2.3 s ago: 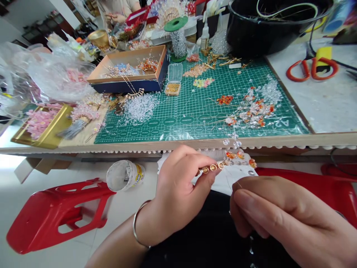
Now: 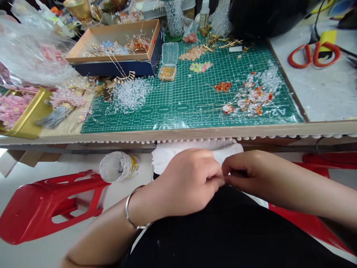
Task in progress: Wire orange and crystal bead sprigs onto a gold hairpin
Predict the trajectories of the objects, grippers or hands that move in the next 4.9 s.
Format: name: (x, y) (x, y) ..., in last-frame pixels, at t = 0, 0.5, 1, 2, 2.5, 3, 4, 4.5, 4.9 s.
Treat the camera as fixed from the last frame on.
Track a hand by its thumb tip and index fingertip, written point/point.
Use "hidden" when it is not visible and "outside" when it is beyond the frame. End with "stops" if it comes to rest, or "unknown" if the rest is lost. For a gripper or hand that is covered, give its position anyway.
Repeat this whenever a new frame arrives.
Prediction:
gold hairpin with orange and crystal bead sprigs: (215, 171) (216, 163) (217, 176) (225, 185) (229, 180) (200, 119) (206, 124) (209, 120) (213, 121)
left hand: (221, 178)/(217, 188) (218, 181)/(206, 179) (210, 185)/(205, 194) (220, 196)/(224, 194) (225, 184)/(228, 189) (200, 126)/(204, 125) (199, 131)/(205, 127) (192, 133)/(205, 126) (200, 131)/(208, 125)
right hand: (223, 177)/(232, 187) (219, 164)/(230, 174) (224, 177)/(229, 183) (239, 179)/(238, 182) unknown

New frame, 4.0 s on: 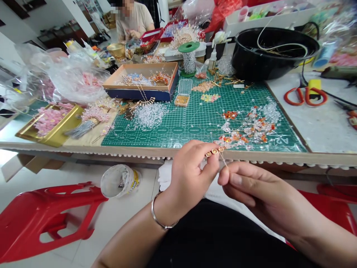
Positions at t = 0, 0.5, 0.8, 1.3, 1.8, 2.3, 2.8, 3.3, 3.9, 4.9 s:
left hand: (215, 153)/(221, 151) (212, 155)/(224, 151) (217, 154)/(224, 149) (217, 157)/(225, 153) (212, 155)/(220, 151) (212, 158)/(219, 155) (212, 156)/(216, 157) (210, 156)/(215, 157) (212, 158)/(218, 155) (207, 152)/(215, 154)
right hand: (228, 171)/(219, 183) (235, 190)/(221, 180) (261, 201)/(251, 182) (243, 160)/(252, 179) unknown

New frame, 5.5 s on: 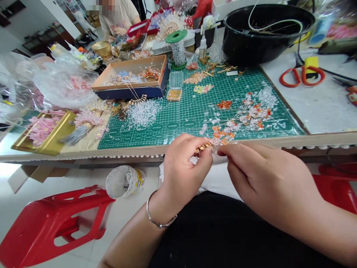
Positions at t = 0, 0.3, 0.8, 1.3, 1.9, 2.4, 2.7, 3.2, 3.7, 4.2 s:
gold hairpin with orange and crystal bead sprigs: (213, 142) (212, 142) (214, 140) (213, 130) (211, 119) (215, 136) (226, 190) (220, 180) (235, 152) (230, 176)
left hand: (207, 148)/(212, 147) (204, 146)/(210, 145) (205, 143)/(213, 144) (201, 136)/(210, 135) (205, 127)/(209, 127) (236, 162)/(232, 152) (230, 135)/(219, 158) (218, 178)/(248, 154) (222, 173)/(221, 158) (214, 170)/(222, 171)
right hand: (231, 155)/(219, 153) (225, 156)/(211, 156) (215, 145)/(229, 156) (213, 139)/(220, 146) (209, 121)/(218, 127) (220, 140)/(220, 146) (227, 178)/(237, 197) (229, 172)/(234, 187) (243, 150)/(240, 151) (232, 176)/(238, 190)

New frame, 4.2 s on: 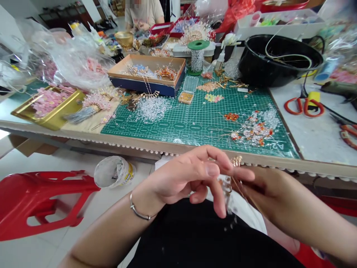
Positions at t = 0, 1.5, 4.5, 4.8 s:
gold hairpin with orange and crystal bead sprigs: (231, 179) (231, 182) (274, 3) (272, 5)
red-handled wire cutting scissors: (348, 132) (348, 132) outside (353, 53)
left hand: (223, 168)/(228, 171) (214, 198)/(212, 186) (276, 15)/(263, 35) (275, 16)/(261, 37)
right hand: (231, 180)/(233, 195) (238, 176)/(236, 185) (356, 22)/(316, 68) (343, 16)/(321, 59)

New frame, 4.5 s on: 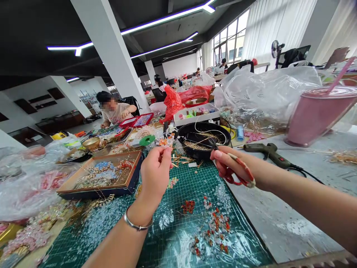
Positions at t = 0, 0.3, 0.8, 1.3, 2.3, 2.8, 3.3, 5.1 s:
gold hairpin with orange and crystal bead sprigs: (166, 143) (167, 140) (168, 139) (176, 184) outside outside outside outside
red-handled wire cutting scissors: (233, 165) (227, 159) (231, 161) (259, 188) (253, 217) stops
left hand: (169, 150)/(170, 156) (171, 146)/(172, 154) (174, 144)/(174, 150) (177, 187)/(180, 198) outside outside outside outside
right hand: (211, 152)/(217, 167) (205, 145)/(216, 159) (203, 147)/(208, 153) (255, 193)/(257, 190) unknown

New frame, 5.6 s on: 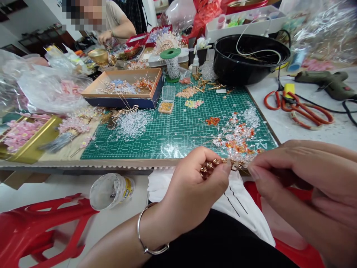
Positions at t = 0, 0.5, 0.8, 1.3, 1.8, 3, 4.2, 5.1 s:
gold hairpin with orange and crystal bead sprigs: (230, 161) (229, 160) (237, 162) (241, 165) (274, 203) (248, 178) (236, 162) (227, 7)
red-handled wire cutting scissors: (308, 112) (308, 112) (308, 112) (308, 112) (308, 112) (308, 112) (308, 112) (328, 93)
left hand: (231, 164)/(222, 173) (238, 163)/(232, 169) (241, 169)/(239, 174) (243, 174)/(245, 174) (268, 211)/(277, 219) (275, 194)/(245, 191) (236, 162)/(216, 174) (220, 21)/(219, 25)
right hand: (249, 169)/(252, 174) (254, 175)/(245, 168) (250, 176)/(249, 163) unknown

